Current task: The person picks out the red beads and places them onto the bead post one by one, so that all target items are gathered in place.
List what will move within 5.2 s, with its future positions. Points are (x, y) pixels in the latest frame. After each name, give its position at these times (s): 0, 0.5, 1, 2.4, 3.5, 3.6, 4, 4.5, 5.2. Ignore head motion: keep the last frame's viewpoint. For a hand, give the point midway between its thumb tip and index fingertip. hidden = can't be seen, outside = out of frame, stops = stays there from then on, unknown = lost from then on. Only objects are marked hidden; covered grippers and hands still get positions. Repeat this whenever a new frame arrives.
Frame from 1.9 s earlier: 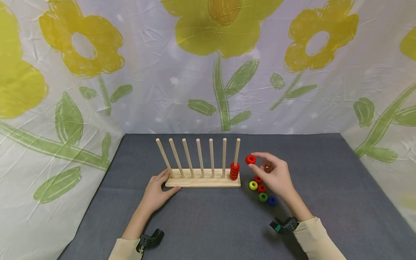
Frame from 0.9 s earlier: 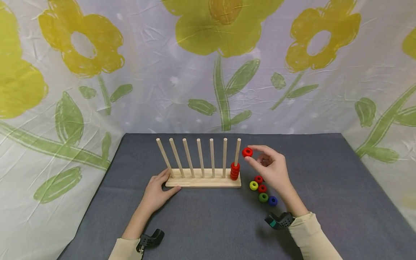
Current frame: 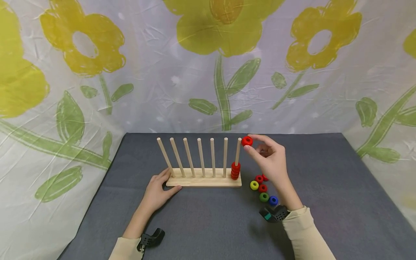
red wooden bead: (247, 142) (248, 135) (249, 135) (240, 139) (239, 141) (239, 140) (239, 141) (238, 146) (236, 162)
right hand: (241, 143) (242, 136) (242, 136) (234, 140) stops

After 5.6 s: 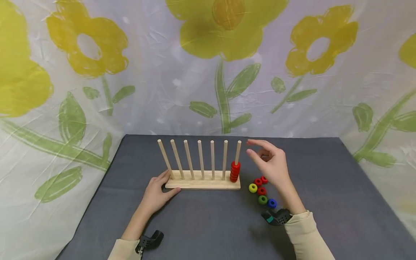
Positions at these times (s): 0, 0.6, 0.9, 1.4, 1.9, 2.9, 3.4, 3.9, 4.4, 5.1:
orange wooden bead: hidden (269, 171) (269, 171) (269, 171) (269, 171) (265, 164) stops
orange wooden bead: hidden (273, 178) (273, 178) (273, 178) (272, 177) (270, 169) stops
right hand: (243, 147) (272, 167) (273, 175) (268, 180) (265, 183) (259, 180) stops

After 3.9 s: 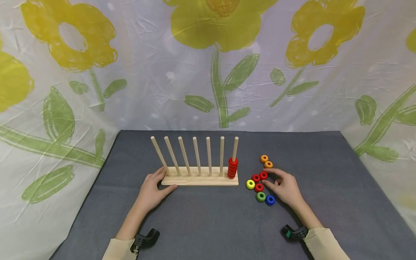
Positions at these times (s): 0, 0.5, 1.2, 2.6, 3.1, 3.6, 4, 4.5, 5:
red wooden bead: (263, 176) (265, 176) (266, 176) (268, 173) (268, 172) (268, 171) (266, 169) (265, 166) (261, 161)
right hand: (256, 175) (257, 176) (258, 176) (261, 173) (261, 172) (261, 171) (259, 169) (257, 166) (254, 161)

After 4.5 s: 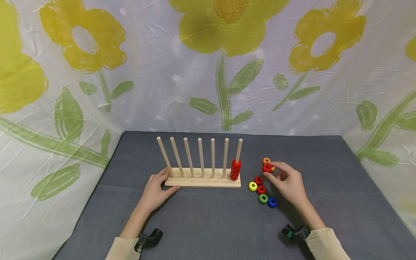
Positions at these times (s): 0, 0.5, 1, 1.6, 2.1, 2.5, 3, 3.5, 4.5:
red wooden bead: (267, 168) (264, 163) (259, 157) (253, 151) (253, 145) (252, 143) (252, 136) (252, 132) (244, 138)
right hand: (259, 168) (257, 163) (252, 158) (246, 152) (245, 145) (244, 143) (245, 137) (245, 133) (236, 138)

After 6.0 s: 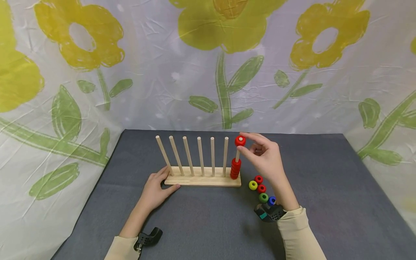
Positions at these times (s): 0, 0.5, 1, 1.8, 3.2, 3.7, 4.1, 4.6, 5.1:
red wooden bead: (240, 140) (241, 140) (241, 140) (238, 158) stops
right hand: (233, 142) (234, 142) (233, 141) (233, 142) (270, 172) (261, 182) (260, 180) (257, 178) (253, 179)

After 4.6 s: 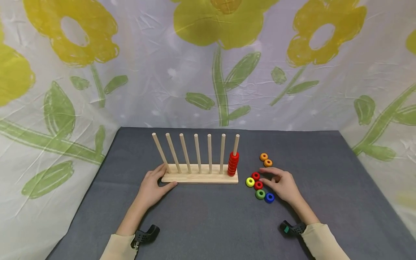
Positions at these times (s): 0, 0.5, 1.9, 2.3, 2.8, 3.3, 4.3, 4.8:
red wooden bead: (255, 176) (255, 176) (259, 175) (261, 172) (266, 165) (263, 164) (251, 150) (247, 142)
right hand: (254, 175) (250, 176) (253, 176) (256, 173) (260, 166) (257, 164) (245, 151) (241, 144)

